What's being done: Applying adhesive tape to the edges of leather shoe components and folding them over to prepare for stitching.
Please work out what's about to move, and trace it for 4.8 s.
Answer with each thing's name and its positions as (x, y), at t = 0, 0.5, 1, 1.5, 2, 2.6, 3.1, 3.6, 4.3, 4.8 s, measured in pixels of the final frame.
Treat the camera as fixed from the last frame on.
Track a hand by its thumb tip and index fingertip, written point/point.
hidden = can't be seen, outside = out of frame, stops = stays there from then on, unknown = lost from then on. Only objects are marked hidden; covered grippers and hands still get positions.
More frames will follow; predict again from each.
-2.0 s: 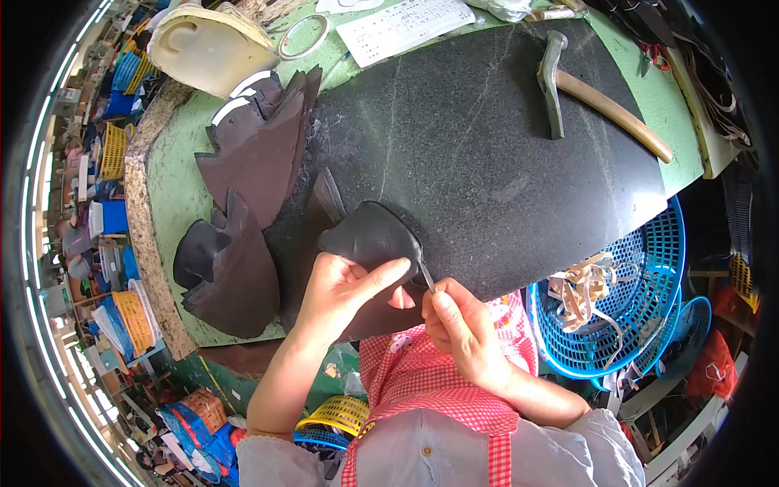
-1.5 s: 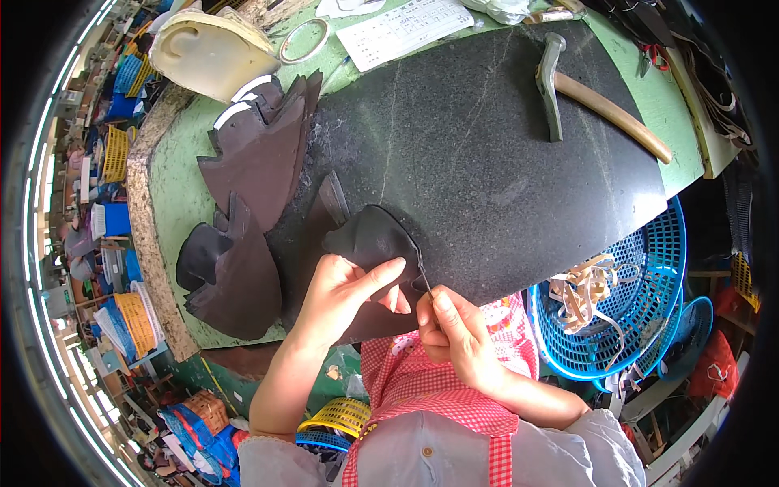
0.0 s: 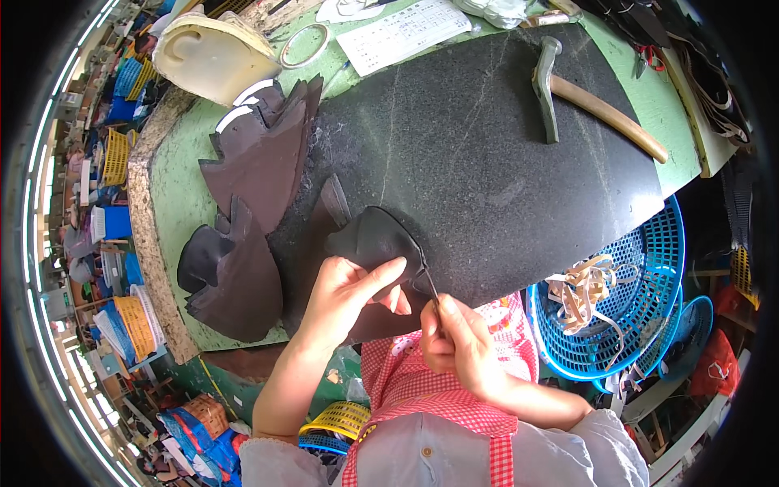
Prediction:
pink thread snips: (437, 302) (437, 298) (437, 296) (436, 294) (437, 291) (439, 293) (439, 288) (448, 282) (438, 288) (449, 258)

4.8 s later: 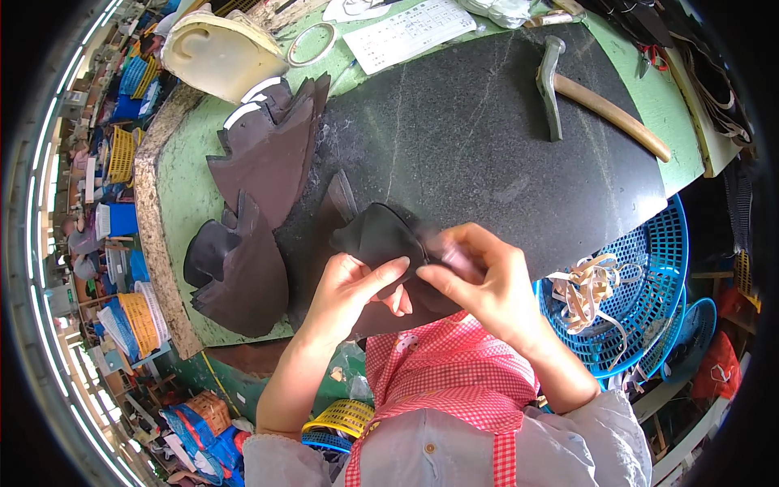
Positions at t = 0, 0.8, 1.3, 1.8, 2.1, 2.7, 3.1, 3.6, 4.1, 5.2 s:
pink thread snips: (453, 253) (468, 244) (463, 248) (455, 291) (453, 292) (450, 290) (448, 286) (472, 248) (467, 245) (464, 239)
left hand: (401, 261)/(408, 270) (403, 257)/(415, 274) (414, 260)/(416, 252) (413, 260)/(417, 260) (413, 260)/(417, 263) (413, 260)/(416, 258) (414, 260)/(417, 255) (407, 260)/(413, 255) (405, 262)/(412, 262) (410, 263)/(418, 260)
right hand: (428, 269)/(441, 248) (437, 258)/(438, 250) (441, 261)/(444, 250) (462, 279)/(448, 319) (462, 279)/(447, 320) (456, 278)/(445, 317) (456, 273)/(446, 313) (440, 271)/(452, 250) (439, 260)/(441, 259) (439, 253)/(437, 250)

